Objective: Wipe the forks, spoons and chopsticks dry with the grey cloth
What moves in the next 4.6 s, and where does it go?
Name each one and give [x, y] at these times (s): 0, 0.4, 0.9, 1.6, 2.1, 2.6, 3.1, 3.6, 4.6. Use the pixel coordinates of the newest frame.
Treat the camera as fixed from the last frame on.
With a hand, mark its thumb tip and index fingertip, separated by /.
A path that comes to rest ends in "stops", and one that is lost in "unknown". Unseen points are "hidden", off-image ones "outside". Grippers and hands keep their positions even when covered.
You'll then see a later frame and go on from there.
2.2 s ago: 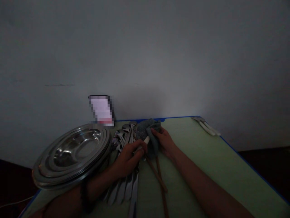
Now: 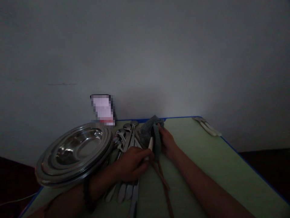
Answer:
white-handled fork: [151, 141] [152, 141] [153, 137] [148, 142] [159, 145] [175, 144] [176, 139] [165, 144] [161, 147]
grey cloth: [152, 134] [153, 136] [153, 137] [161, 152] [177, 152] [192, 152] [193, 148] [183, 151] [182, 152]
wooden chopstick: [164, 180] [164, 180] [164, 180] [164, 180] [164, 180] [164, 180] [172, 175] [159, 176] [159, 176]
left hand: [147, 162]/[152, 162] [150, 159]/[154, 161] [150, 151]/[147, 143] [142, 144]/[142, 150] [143, 143]/[140, 155] [149, 152]/[150, 154] [154, 158]/[157, 155] [148, 147]/[148, 147] [147, 146]/[143, 160]
right hand: [157, 124]/[154, 126] [153, 128]/[150, 129] [155, 126]/[151, 130] [149, 149]/[151, 150] [164, 151]/[167, 150] [179, 147]/[184, 145] [178, 141]/[183, 140] [172, 148]/[171, 146] [174, 153]/[174, 153]

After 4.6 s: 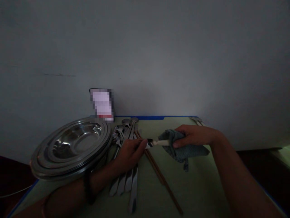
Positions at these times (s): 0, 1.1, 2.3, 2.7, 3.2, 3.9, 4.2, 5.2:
white-handled fork: [161, 143] [164, 142] [160, 144] [159, 143] [156, 145] [154, 134] [152, 133] [159, 140]
grey cloth: [181, 148] [185, 146] [180, 154] [176, 149] [176, 153] [170, 135] [167, 133] [170, 129]
left hand: [146, 142]/[142, 155] [150, 150]/[150, 141] [149, 144]/[149, 145] [149, 144]/[147, 152] [150, 145]/[149, 151] [145, 138]/[144, 146] [144, 135]/[143, 143] [146, 141]/[146, 150]
right hand: [174, 148]/[173, 148] [177, 142]/[178, 145] [169, 151]/[169, 150] [169, 149]/[161, 143] [164, 154]/[163, 149] [164, 128]/[165, 122] [166, 141]/[158, 126] [169, 119]/[172, 125]

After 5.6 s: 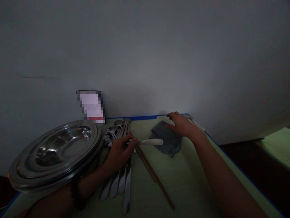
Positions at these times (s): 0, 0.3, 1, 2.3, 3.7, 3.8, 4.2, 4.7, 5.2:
white-handled fork: [145, 142] [143, 140] [144, 141] [142, 143] [142, 150] [142, 149] [147, 144] [143, 141] [141, 143]
grey cloth: [167, 137] [166, 137] [167, 135] [160, 147] [161, 159] [161, 157] [169, 152] [160, 152] [158, 162]
left hand: [137, 139]/[135, 148] [136, 137]/[137, 144] [136, 138]/[135, 146] [139, 144]/[142, 146] [141, 146]/[142, 155] [140, 145]/[140, 154] [139, 142]/[139, 152] [141, 146]/[139, 152] [136, 137]/[134, 149]
right hand: [167, 125]/[167, 118] [164, 144]/[164, 134] [171, 127]/[169, 124] [153, 143]/[156, 145] [142, 152]/[146, 155] [142, 151]/[145, 154] [154, 150]/[156, 151] [150, 141]/[147, 145] [147, 148]/[143, 154]

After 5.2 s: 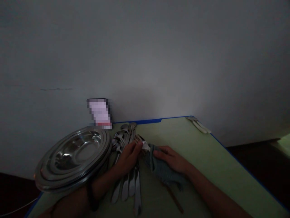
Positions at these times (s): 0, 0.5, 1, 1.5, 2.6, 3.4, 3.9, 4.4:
white-handled fork: [148, 148] [156, 153] [156, 150] [153, 150] [153, 146] [144, 146] [139, 141] [151, 148]
grey cloth: [165, 167] [179, 164] [175, 161] [171, 164] [166, 158] [162, 164] [164, 145] [172, 146]
left hand: [143, 143]/[141, 154] [147, 150]/[149, 156] [148, 152]/[146, 150] [146, 148]/[142, 154] [146, 146]/[147, 137] [150, 153]/[151, 148] [140, 143]/[146, 145] [146, 151]/[150, 159]
right hand: [153, 153]/[150, 159] [168, 160]/[164, 160] [166, 145]/[163, 153] [162, 149]/[157, 152] [159, 149]/[157, 151] [156, 152]/[149, 147] [172, 133]/[161, 134] [174, 136]/[158, 132]

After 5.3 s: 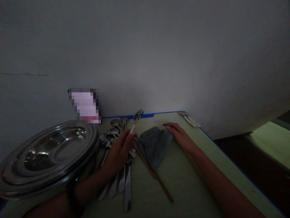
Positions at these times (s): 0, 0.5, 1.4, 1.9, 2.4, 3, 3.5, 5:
white-handled fork: [133, 129] [134, 130] [134, 131] [134, 131] [136, 133] [138, 133] [139, 134] [141, 151]
grey cloth: [155, 145] [159, 145] [161, 134] [160, 144] [160, 144] [181, 148] [186, 145] [150, 134]
left hand: [132, 136]/[136, 137] [133, 136]/[137, 139] [133, 137]/[136, 140] [133, 136]/[137, 141] [135, 137]/[137, 142] [136, 139]/[139, 144] [136, 139]/[140, 144] [143, 155]/[145, 154]
right hand: [167, 127]/[163, 125] [169, 134]/[167, 130] [175, 125]/[175, 122] [167, 132]/[167, 123] [167, 144]/[168, 142] [185, 141]/[179, 135] [186, 135]/[180, 134] [151, 140]/[159, 128]

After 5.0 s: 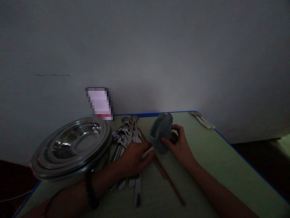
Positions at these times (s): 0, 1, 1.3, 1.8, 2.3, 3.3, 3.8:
white-handled fork: [151, 148] [156, 139] [153, 145] [155, 140] [156, 138] [156, 140] [154, 141]
grey cloth: [162, 132] [168, 137] [164, 136] stops
left hand: [154, 153]/[155, 151] [154, 145]/[155, 148] [154, 149]/[153, 152] [152, 144]/[152, 142] [151, 145]/[153, 140] [151, 144]/[154, 142] [151, 145]/[155, 143]
right hand: [163, 138]/[170, 127] [170, 132]/[164, 130] [165, 135]/[164, 132] [165, 139]/[166, 133] [169, 131]/[168, 130] [166, 138]/[166, 132] [166, 133]/[166, 130]

